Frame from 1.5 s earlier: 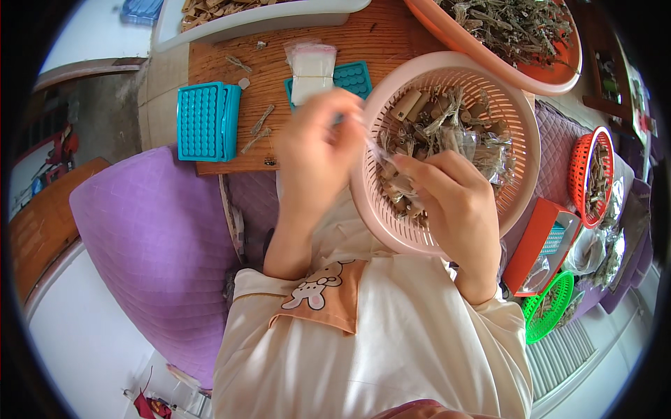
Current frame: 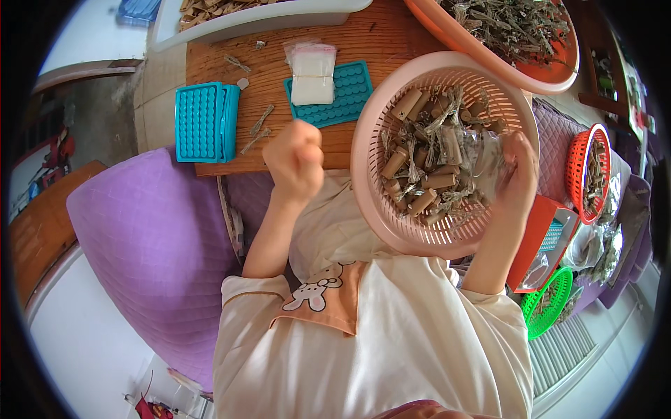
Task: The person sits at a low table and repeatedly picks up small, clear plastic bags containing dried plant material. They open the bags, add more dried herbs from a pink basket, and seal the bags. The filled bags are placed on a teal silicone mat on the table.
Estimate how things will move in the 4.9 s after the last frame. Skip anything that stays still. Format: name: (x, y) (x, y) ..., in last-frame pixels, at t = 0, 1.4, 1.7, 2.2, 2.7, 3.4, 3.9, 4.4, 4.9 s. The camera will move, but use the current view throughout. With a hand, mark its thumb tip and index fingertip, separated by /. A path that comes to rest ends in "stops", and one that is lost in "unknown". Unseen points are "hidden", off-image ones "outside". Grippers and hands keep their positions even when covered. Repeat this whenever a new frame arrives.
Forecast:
banded stack of small plastic bags: (312, 74) (313, 75) (321, 81) stops
tan cardboard tube with string: hidden (424, 169) (519, 145) (515, 129) (480, 143) (453, 123) (495, 149) (463, 125) (463, 127)
small clear plastic bag: hidden hidden (275, 50) (266, 57) (402, 192) (392, 144) (400, 132) (399, 138) (400, 141)
left hand: (319, 136)/(315, 150) (299, 68)/(293, 71) (289, 63)/(288, 70) (303, 82)/(300, 68) (409, 191)/(413, 173) (378, 140)/(382, 139) (383, 145)/(379, 129) (380, 156)/(377, 127) (382, 167)/(382, 131)
right hand: (515, 136)/(507, 150) (421, 189)/(415, 164) (534, 157)/(510, 121) (538, 141)/(521, 111) (497, 154)/(468, 112) (449, 144)/(458, 110) (491, 168)/(513, 131) (466, 141)/(479, 111) (466, 142)/(476, 120)

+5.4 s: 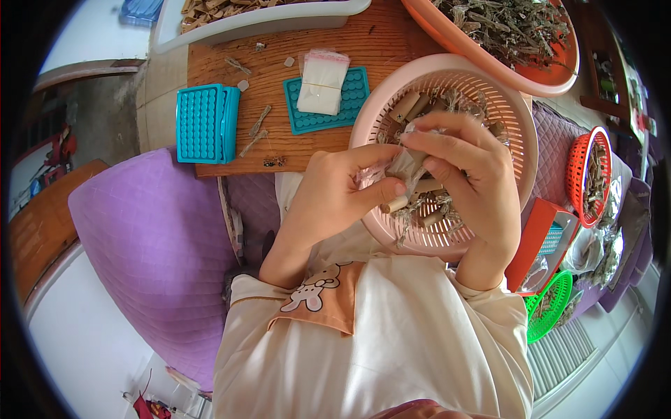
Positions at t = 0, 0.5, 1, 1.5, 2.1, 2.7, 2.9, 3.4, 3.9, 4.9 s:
tan cardboard tube with string: (411, 164) (406, 163) (397, 161) hidden hidden (409, 210) (411, 186) (410, 190) (441, 187) hidden
small clear plastic bag: (401, 168) (411, 151) (412, 148) (395, 150) (400, 192) (403, 199) (419, 174) (416, 181) (446, 179) (487, 163)
left hand: (397, 185)/(392, 151) (402, 173)/(398, 144) (403, 171)/(402, 132) (414, 182)/(411, 147) (388, 155)/(403, 135) (293, 105)/(296, 97) (320, 135)/(320, 132) (395, 151)/(391, 149) (355, 129)/(356, 132) (316, 73)/(299, 73)
right hand: (429, 160)/(419, 135) (399, 189)/(412, 143) (432, 155)/(418, 133) (414, 167)/(409, 151) (411, 162)/(404, 147) (428, 187)/(422, 180) (439, 163)/(429, 158) (440, 150)/(429, 146) (465, 151)/(476, 175) (443, 184)/(446, 169)

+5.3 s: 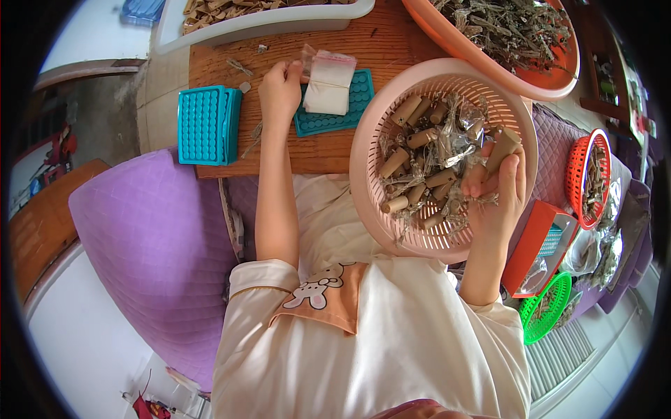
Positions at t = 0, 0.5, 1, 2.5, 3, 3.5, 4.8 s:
tan cardboard tube with string: (501, 152) (480, 133) (425, 129) (448, 150) (417, 172) (415, 178) (402, 157)
small clear plastic bag: (308, 61) (281, 71) (424, 204) (404, 168) (406, 164) (407, 183) (409, 138)
left hand: (301, 63)/(296, 72) (303, 94)/(303, 72) (421, 200)/(421, 177) (401, 202)/(395, 160) (399, 190)/(395, 145) (407, 204)/(406, 173) (398, 155)/(383, 123)
right hand: (518, 156)/(498, 142) (496, 137)/(478, 127) (433, 137)/(425, 125) (447, 161)/(461, 144) (423, 185)/(430, 160) (415, 189)/(421, 160) (409, 174)/(416, 147)

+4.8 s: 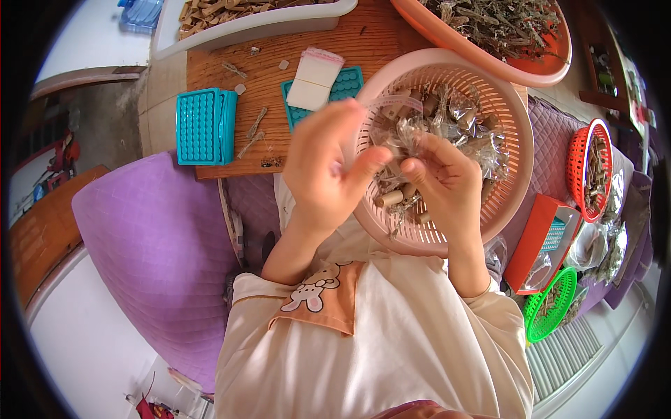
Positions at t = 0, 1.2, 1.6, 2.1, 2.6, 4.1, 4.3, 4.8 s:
tan cardboard tube with string: (390, 147) hidden hidden (382, 158) (411, 199) (521, 102) hidden hidden
small clear plastic bag: (396, 128) (392, 181) (384, 170) (403, 163) (419, 195) (510, 88) (497, 78) (473, 162)
left hand: (384, 143)/(366, 113) (384, 145)/(390, 133) (330, 109)/(332, 104) (396, 151)/(380, 142) (399, 164)/(388, 152) (393, 137)/(413, 146) (367, 112)/(381, 136) (292, 94)/(307, 125)
right hand: (399, 165)/(406, 139) (393, 165)/(388, 140) (393, 181)/(383, 152) (448, 146)/(402, 124) (457, 156)/(431, 164) (491, 115)/(504, 96) (513, 123)/(520, 102) (503, 165)/(529, 138)

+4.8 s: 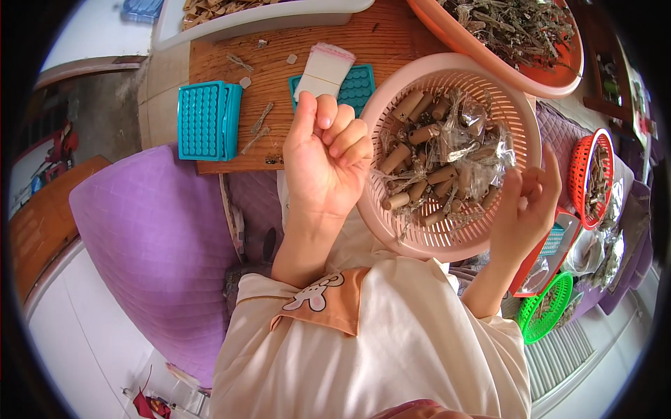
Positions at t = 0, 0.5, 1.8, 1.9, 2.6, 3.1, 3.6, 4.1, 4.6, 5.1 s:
tan cardboard tube with string: hidden hidden (479, 102) (503, 98) (451, 107) (410, 166) (394, 227) (390, 220) (383, 243) (404, 108)
left hand: (303, 92)/(319, 126) (369, 114)/(390, 138) (282, 100)/(311, 142) (293, 104)/(321, 147) (426, 158)/(420, 148) (431, 210)/(378, 161) (424, 252)/(353, 206) (403, 246)/(342, 213) (355, 284)/(345, 224) (399, 191)/(368, 176)
right hand: (513, 174)/(540, 150) (399, 174)/(404, 165) (469, 120)/(466, 103) (495, 118)/(486, 97) (467, 122)/(430, 102) (403, 205)/(387, 164) (383, 212)/(383, 185) (401, 217)/(400, 185) (385, 268)/(420, 232) (433, 111)/(402, 100)

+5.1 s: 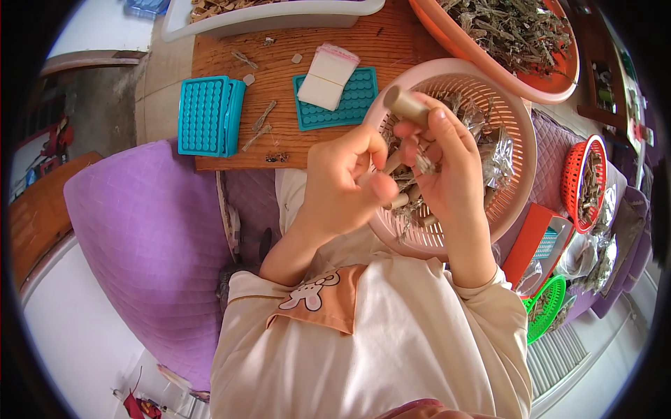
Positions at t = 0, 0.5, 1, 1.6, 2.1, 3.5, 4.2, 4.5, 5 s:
banded stack of small plastic bags: (327, 76) (327, 76) (332, 75) (319, 62) stops
tan cardboard tube with string: (409, 108) (407, 129) (436, 118) (429, 117) (446, 110) (451, 125) (420, 144) (405, 169) (397, 172)
small clear plastic bag: hidden hidden hidden (286, 39) (299, 43) (394, 125) (388, 150) (394, 171) (411, 154)
left hand: (406, 184)/(372, 172) (380, 119)/(381, 143) (325, 67)/(306, 64) (298, 51)/(292, 54) (303, 44)/(294, 45) (377, 147)/(371, 117) (394, 173)/(392, 128) (411, 187)/(404, 148) (414, 168)/(409, 146)
right hand: (436, 111)/(406, 100) (413, 150)/(411, 109) (436, 137)/(440, 106) (434, 136)/(434, 104) (443, 126)/(449, 95) (452, 151)/(477, 128) (433, 154)/(438, 128) (427, 169)/(423, 150) (409, 180)/(417, 150)

